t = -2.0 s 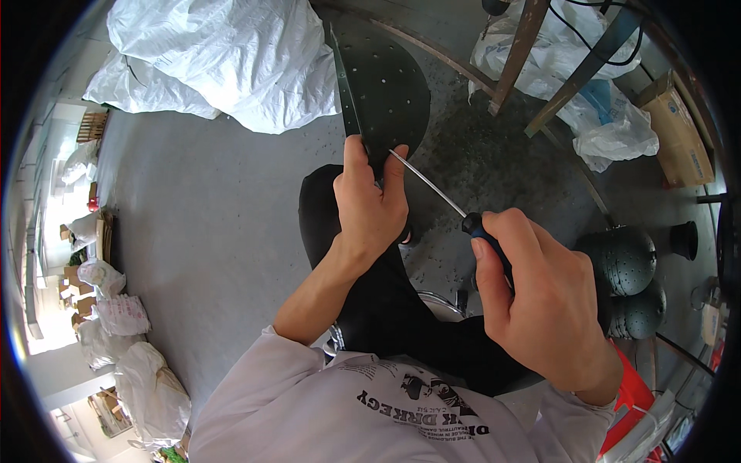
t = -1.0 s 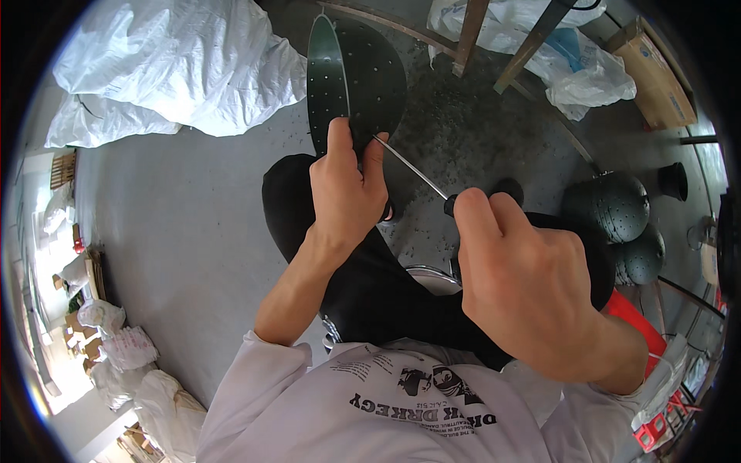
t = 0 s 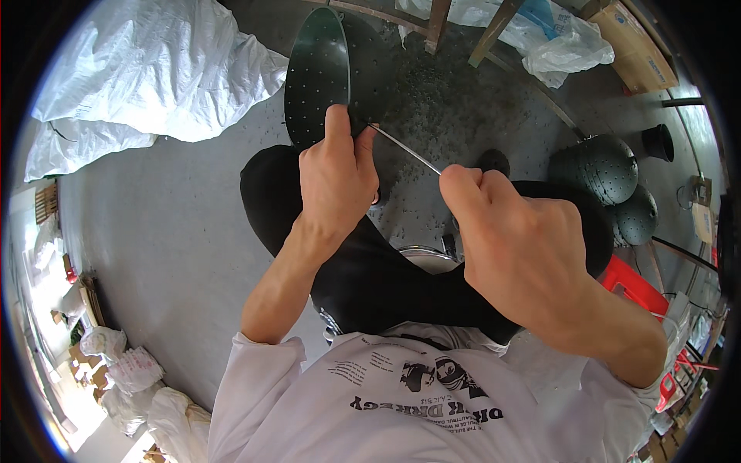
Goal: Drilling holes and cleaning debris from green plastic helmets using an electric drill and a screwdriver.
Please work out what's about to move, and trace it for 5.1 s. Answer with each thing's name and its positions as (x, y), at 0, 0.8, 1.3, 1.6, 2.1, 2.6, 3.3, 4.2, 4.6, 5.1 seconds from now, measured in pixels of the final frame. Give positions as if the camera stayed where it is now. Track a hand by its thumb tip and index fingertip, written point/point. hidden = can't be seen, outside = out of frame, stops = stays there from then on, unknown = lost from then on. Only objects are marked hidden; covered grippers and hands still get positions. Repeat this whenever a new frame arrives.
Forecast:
green perforated plastic helmet shell: (342, 74) (364, 88) (439, 117) (451, 119) (458, 131) (461, 149) (464, 199) (476, 215) (470, 224) (447, 168)
blue-handled screwdriver: (434, 169) (564, 154) (590, 154) (578, 143) (566, 138) (551, 141) (582, 154) (605, 166) (589, 155) (574, 169)
left hand: (370, 129)/(353, 127) (375, 126)/(347, 117) (415, 163)/(386, 137) (408, 182)/(382, 152) (396, 188)/(377, 166) (376, 198)/(384, 174) (351, 214)/(346, 212) (358, 164)/(373, 165) (400, 202)/(414, 181) (417, 197)/(405, 177)
right hand: (476, 207)/(478, 194) (564, 189)/(567, 185) (583, 169)/(576, 166) (576, 157)/(564, 156) (564, 152)/(551, 147) (545, 153)/(530, 146) (565, 155)/(547, 148) (571, 168)/(572, 193) (553, 162)/(562, 190) (565, 199)/(577, 178)

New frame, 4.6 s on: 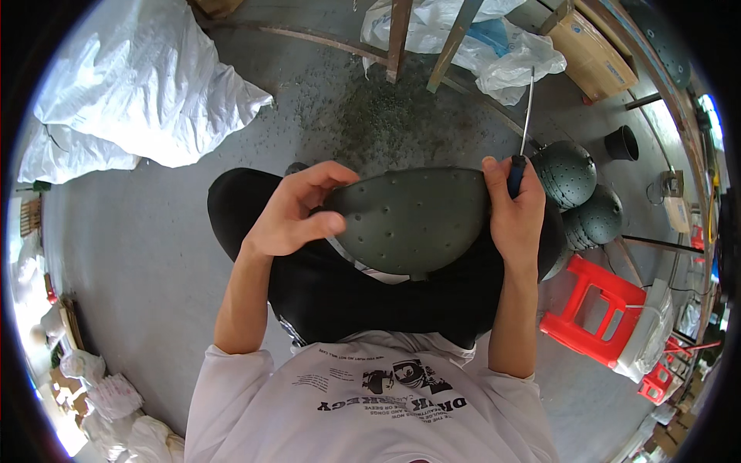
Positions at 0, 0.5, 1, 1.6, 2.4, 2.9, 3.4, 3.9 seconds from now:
green perforated plastic helmet shell: (408, 220) (384, 173) (346, 125) (328, 115) (311, 117) (318, 116) (321, 126) (329, 133)
blue-handled screwdriver: (522, 148) (505, 162) (422, 217) (418, 216) (404, 216) (400, 214) (399, 226) (391, 225)
left hand: (338, 200)/(353, 184) (359, 200)/(349, 184) (335, 171)/(329, 150) (332, 170)/(325, 159) (337, 162)/(322, 153) (336, 171)/(326, 160) (338, 180)/(329, 176) (336, 180)/(328, 175)
right hand: (487, 159)/(500, 185) (500, 189)/(510, 169) (439, 239)/(435, 209) (433, 239)/(429, 207) (417, 241)/(415, 208) (417, 241)/(416, 216) (411, 244)/(410, 237) (403, 254)/(409, 237)

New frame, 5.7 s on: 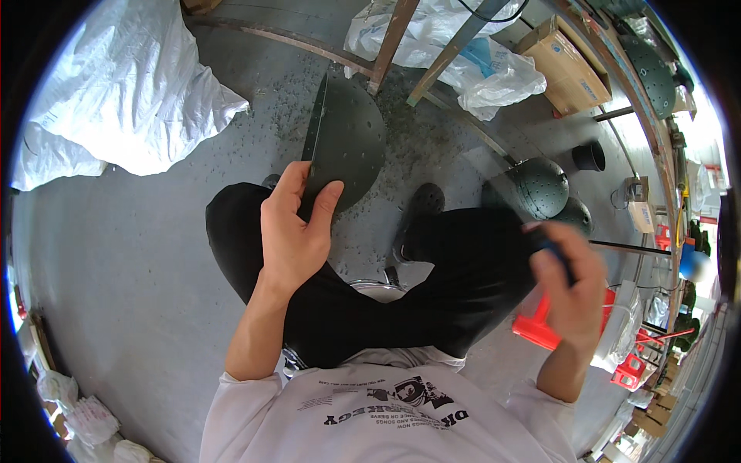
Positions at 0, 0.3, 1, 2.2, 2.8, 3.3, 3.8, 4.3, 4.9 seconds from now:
green perforated plastic helmet shell: (343, 141) (352, 146) (371, 150) (389, 90) (381, 91) (352, 87) (366, 91) (361, 94) (358, 94)
blue-handled screwdriver: (533, 229) (667, 215) hidden hidden hidden hidden hidden hidden hidden
small dark drill bit: hidden hidden hidden hidden hidden (405, 90) (378, 137) stops
left hand: (341, 186)/(329, 177) (318, 178)/(316, 174) (328, 178)/(327, 185) (383, 118)/(379, 116) (377, 118)/(373, 118) (341, 121)/(340, 116) (356, 149)/(349, 129) stops
right hand: (543, 257)/(545, 231) (657, 225)/(663, 216) (670, 142)/(677, 147) outside unknown

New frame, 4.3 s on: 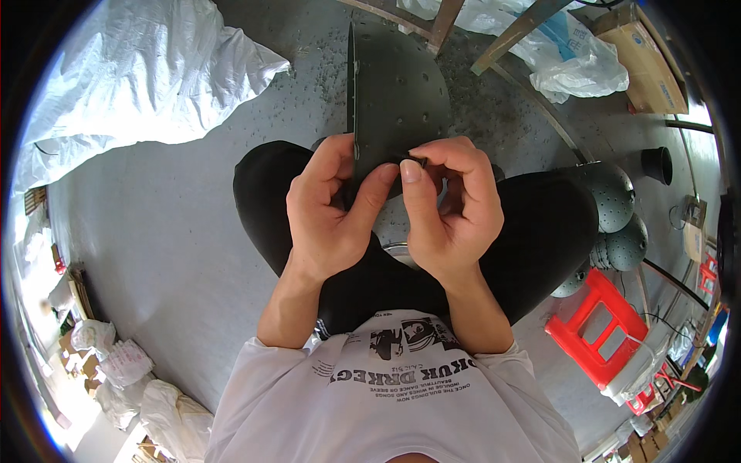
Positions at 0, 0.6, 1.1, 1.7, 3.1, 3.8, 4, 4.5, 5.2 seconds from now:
green perforated plastic helmet shell: (395, 95) (391, 94) (388, 97) (396, 110) (385, 112) (385, 112) (387, 111) (394, 115) (413, 123)
small dark drill bit: (415, 160) (418, 160) (416, 166) (397, 174) (429, 195) (431, 193) (431, 194) hidden hidden
left hand: (386, 172)/(376, 143) (388, 173)/(380, 145) (390, 172)/(382, 142) (406, 185)/(378, 162) (440, 210)/(416, 185) (436, 206)/(417, 188) (439, 209)/(417, 188) (439, 203)/(422, 187) (435, 220)/(422, 185)
right hand: (404, 166)/(418, 155) (404, 164)/(420, 154) (403, 168)/(419, 158) (384, 184)/(406, 168) (430, 204)/(435, 215) (427, 200)/(437, 213) (429, 201)/(437, 213) (434, 203)/(443, 216) (441, 203)/(454, 224)

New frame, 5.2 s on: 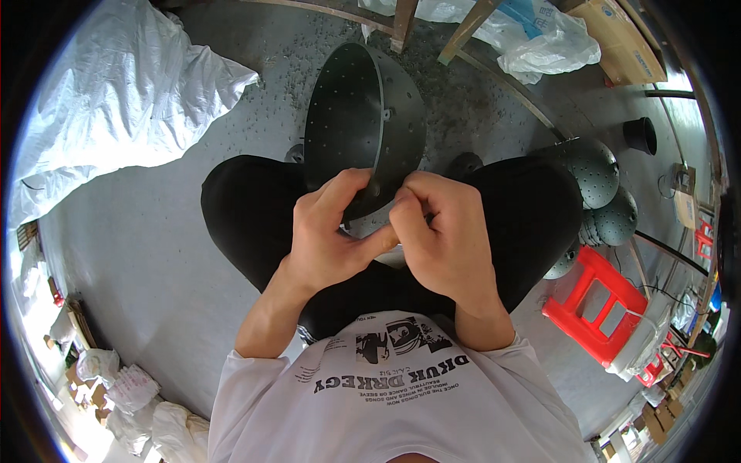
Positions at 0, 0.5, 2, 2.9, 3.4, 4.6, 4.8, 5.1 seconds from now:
green perforated plastic helmet shell: (365, 120) (394, 124) (428, 201) (426, 208) (401, 128) (402, 133) (398, 129) (391, 125)
left hand: (398, 214)/(380, 181) (360, 189)/(358, 167) (316, 229)/(327, 231) (398, 242)/(396, 199) (396, 224)/(398, 178) (386, 205)/(395, 168) (386, 205)/(395, 172) (389, 199)/(395, 166)
right hand: (401, 197)/(417, 217) (502, 143)/(483, 154) (515, 124)/(498, 126) (505, 140)/(488, 162) (523, 210)/(500, 212) (388, 225)/(408, 225) (386, 228)/(411, 229) (394, 216)/(409, 217)

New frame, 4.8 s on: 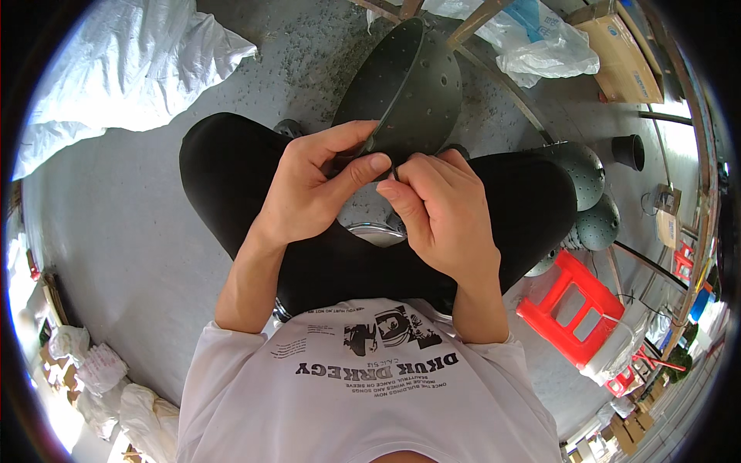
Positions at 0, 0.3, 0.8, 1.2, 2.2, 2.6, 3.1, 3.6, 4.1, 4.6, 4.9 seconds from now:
green perforated plastic helmet shell: (401, 90) (394, 87) (404, 89) (400, 89) (392, 91) (380, 100) (376, 100) (364, 115) (348, 105) stops
small dark drill bit: (395, 172) (394, 160) (395, 159) (393, 160) (393, 160) (394, 162) (393, 162) (377, 172) (364, 166) (375, 159) (376, 161)
left hand: (381, 162)/(392, 132) (383, 160)/(392, 129) (386, 150)/(387, 108) (371, 156)/(377, 119) (376, 157)/(377, 119) (380, 162)/(385, 151) (376, 166)/(381, 144) (370, 176)/(367, 151) (358, 162)/(357, 145) (360, 161)/(360, 146) (363, 163)/(364, 146)
right hand: (379, 184)/(403, 190) (388, 175)/(402, 178) (397, 168)/(403, 178) (397, 169)/(399, 177) (399, 162)/(398, 178) (403, 162)/(402, 184) (399, 166)/(402, 187) (381, 177)/(391, 192) (362, 176)/(369, 177) (371, 170)/(374, 173) (376, 169)/(377, 176)

